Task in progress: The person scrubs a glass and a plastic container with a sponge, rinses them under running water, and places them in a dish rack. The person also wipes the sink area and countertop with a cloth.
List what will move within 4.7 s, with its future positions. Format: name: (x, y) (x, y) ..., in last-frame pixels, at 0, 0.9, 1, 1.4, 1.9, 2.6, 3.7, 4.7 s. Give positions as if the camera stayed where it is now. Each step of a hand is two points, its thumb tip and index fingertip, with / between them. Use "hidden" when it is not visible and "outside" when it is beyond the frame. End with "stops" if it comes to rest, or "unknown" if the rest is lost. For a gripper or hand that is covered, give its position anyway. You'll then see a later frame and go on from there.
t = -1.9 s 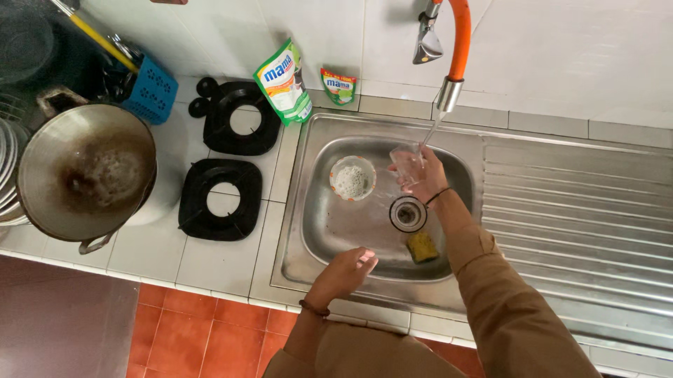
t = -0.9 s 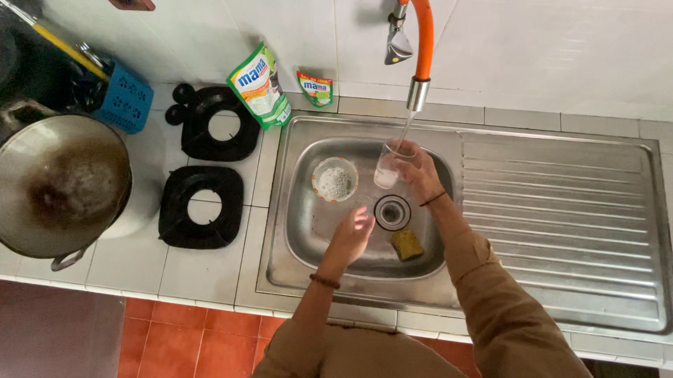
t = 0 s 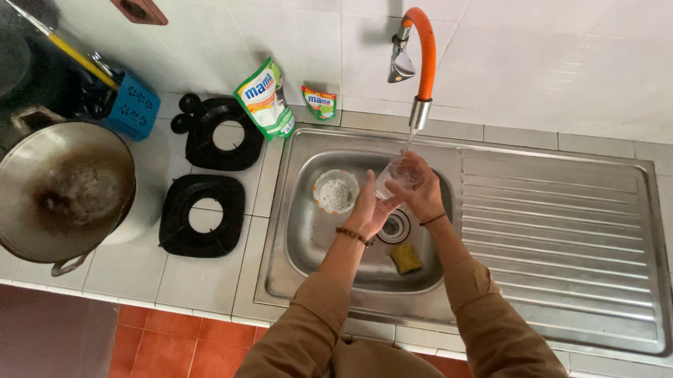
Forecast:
clear drinking glass: (397, 177) (398, 168) (396, 172) (398, 175) (392, 159) (402, 158) (398, 175) (396, 165)
left hand: (372, 170)/(390, 173) (379, 164)/(392, 165) (380, 163)/(390, 161) (382, 164)/(391, 168) (405, 170)/(381, 143) (396, 160)/(389, 142) (397, 182)/(397, 169) (373, 196)/(366, 184)
right hand: (389, 184)/(404, 152) (384, 179)/(408, 144) (384, 178)/(413, 144) (389, 173)/(408, 144) (395, 154)/(382, 154) (415, 148)/(386, 158) (418, 152)/(394, 154) (405, 145)/(394, 144)

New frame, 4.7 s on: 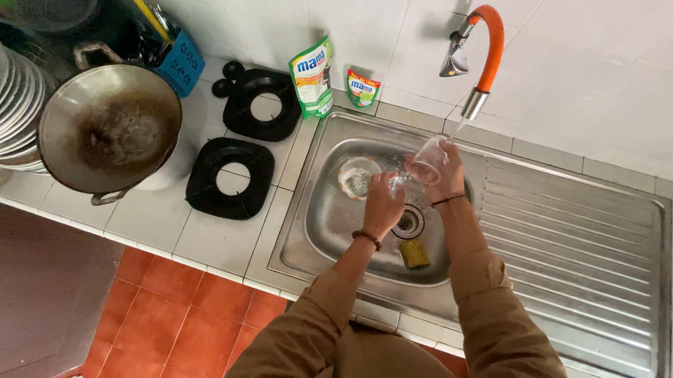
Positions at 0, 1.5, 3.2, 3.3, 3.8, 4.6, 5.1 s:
clear drinking glass: (429, 161) (443, 206) hidden hidden outside outside hidden
left hand: (401, 187)/(395, 175) (375, 211)/(375, 207) (346, 178)/(340, 187) (282, 157)/(283, 168) outside outside outside
right hand: (443, 142)/(429, 141) (449, 204)/(455, 191) (339, 77)/(316, 105) (303, 40)/(278, 74) outside outside outside

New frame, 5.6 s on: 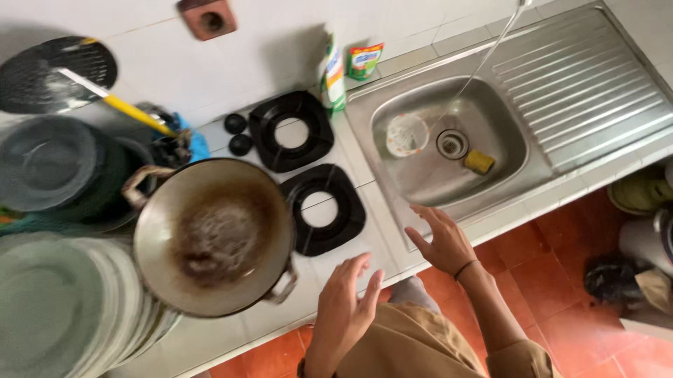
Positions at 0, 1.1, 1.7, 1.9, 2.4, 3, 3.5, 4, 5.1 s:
clear plastic container: (407, 135) (407, 135) (399, 139) (398, 140) (397, 138) (450, 140) (450, 84) (451, 96) (448, 89)
yellow-green sponge: (478, 162) (460, 175) (474, 167) (475, 168) hidden hidden (490, 142) (492, 148) (488, 105)
left hand: (379, 274)/(365, 254) (466, 188)/(458, 192) (415, 158)/(411, 150) (413, 157)/(412, 155) (411, 155)/(411, 155) (422, 136)/(429, 141) (455, 107)/(457, 104) (455, 103)/(459, 100) (427, 87)/(427, 93)
right hand: (407, 229)/(412, 205) (463, 179)/(460, 160) (461, 165)/(474, 172) (464, 165)/(466, 173) (461, 160)/(470, 180) (468, 161)/(479, 178) (493, 125)/(490, 139) (494, 133)/(486, 141) (477, 100)/(472, 89)

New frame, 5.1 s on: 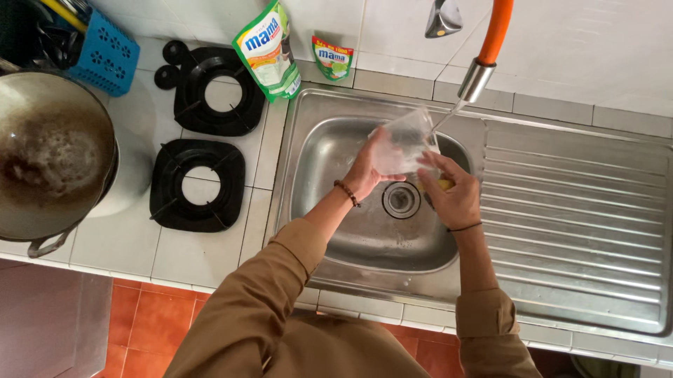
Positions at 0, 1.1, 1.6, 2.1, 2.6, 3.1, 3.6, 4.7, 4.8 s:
clear plastic container: (404, 144) (368, 174) (356, 172) (345, 173) (345, 179) (332, 186) (335, 197) stops
yellow-green sponge: (439, 187) (450, 178) hidden hidden hidden hidden hidden hidden hidden
left hand: (379, 128)/(396, 133) (372, 160)/(345, 150) (347, 155)/(337, 150) (309, 161)/(337, 154) (308, 170)/(336, 164) (293, 178)/(321, 170) (295, 188)/(323, 179) (294, 190)/(323, 177) (288, 190)/(318, 176)
right hand: (423, 175)/(429, 159) (437, 174)/(435, 170) (430, 178)/(428, 204) (408, 194)/(408, 214) (404, 116)/(403, 131) (424, 94)/(420, 125) (428, 99)/(428, 122) (387, 155)/(399, 181) (390, 160)/(403, 174)

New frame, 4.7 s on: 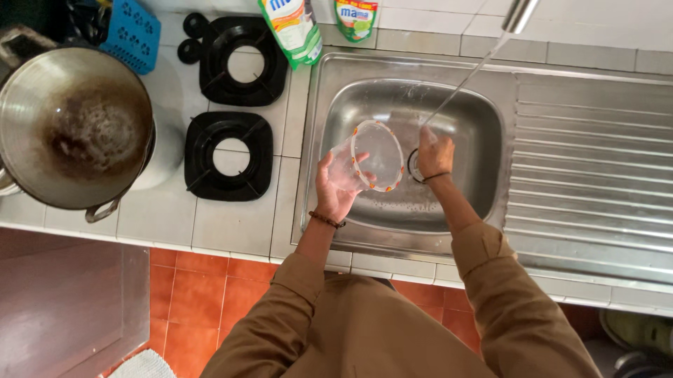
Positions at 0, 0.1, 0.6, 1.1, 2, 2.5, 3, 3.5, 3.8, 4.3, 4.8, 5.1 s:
clear plastic container: (367, 158) (363, 157) (345, 157) (355, 161) (565, 76) (558, 74) stops
yellow-green sponge: hidden hidden hidden (357, 168) (551, 77) (550, 78) stops
left hand: (326, 153)/(353, 141) (321, 153)/(348, 140) (302, 156)/(329, 139) (321, 155)/(353, 145) (365, 184)/(378, 191) (367, 188)/(379, 194) (366, 192)/(378, 198) (378, 187)/(373, 191) (389, 183)/(384, 180) (407, 228)/(397, 169) (549, 362)/(551, 336) outside/(552, 370)
right hand: (417, 115)/(429, 142) (422, 117)/(435, 133) (406, 157)/(416, 170) (365, 170)/(366, 143) (541, 86)/(545, 90) (546, 31)/(553, 25) outside outside (415, 162)/(423, 152) (422, 221)/(450, 177) outside outside

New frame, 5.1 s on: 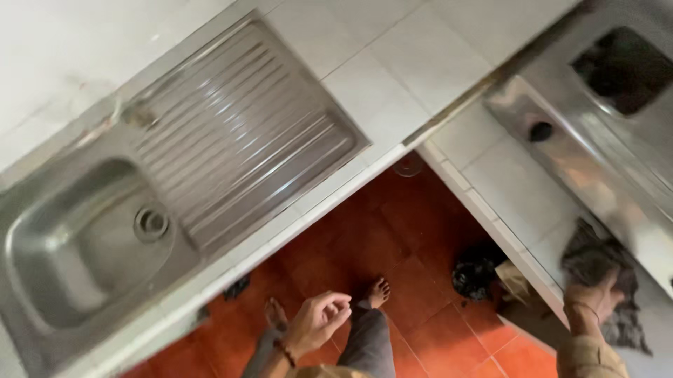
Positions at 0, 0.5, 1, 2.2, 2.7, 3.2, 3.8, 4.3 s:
dark checkered cloth: (604, 279) (350, 263) outside (211, 208) (158, 164) (106, 172) (19, 232) (75, 247)
left hand: (349, 310)/(349, 299) (295, 275)/(308, 269) outside outside outside outside outside outside
right hand: (574, 278)/(628, 262) (356, 256)/(353, 238) (68, 375)/(77, 374) (211, 214)/(203, 193) (167, 168)/(140, 160) (111, 178)/(92, 176) (39, 240)/(25, 230) (95, 264)/(76, 246)

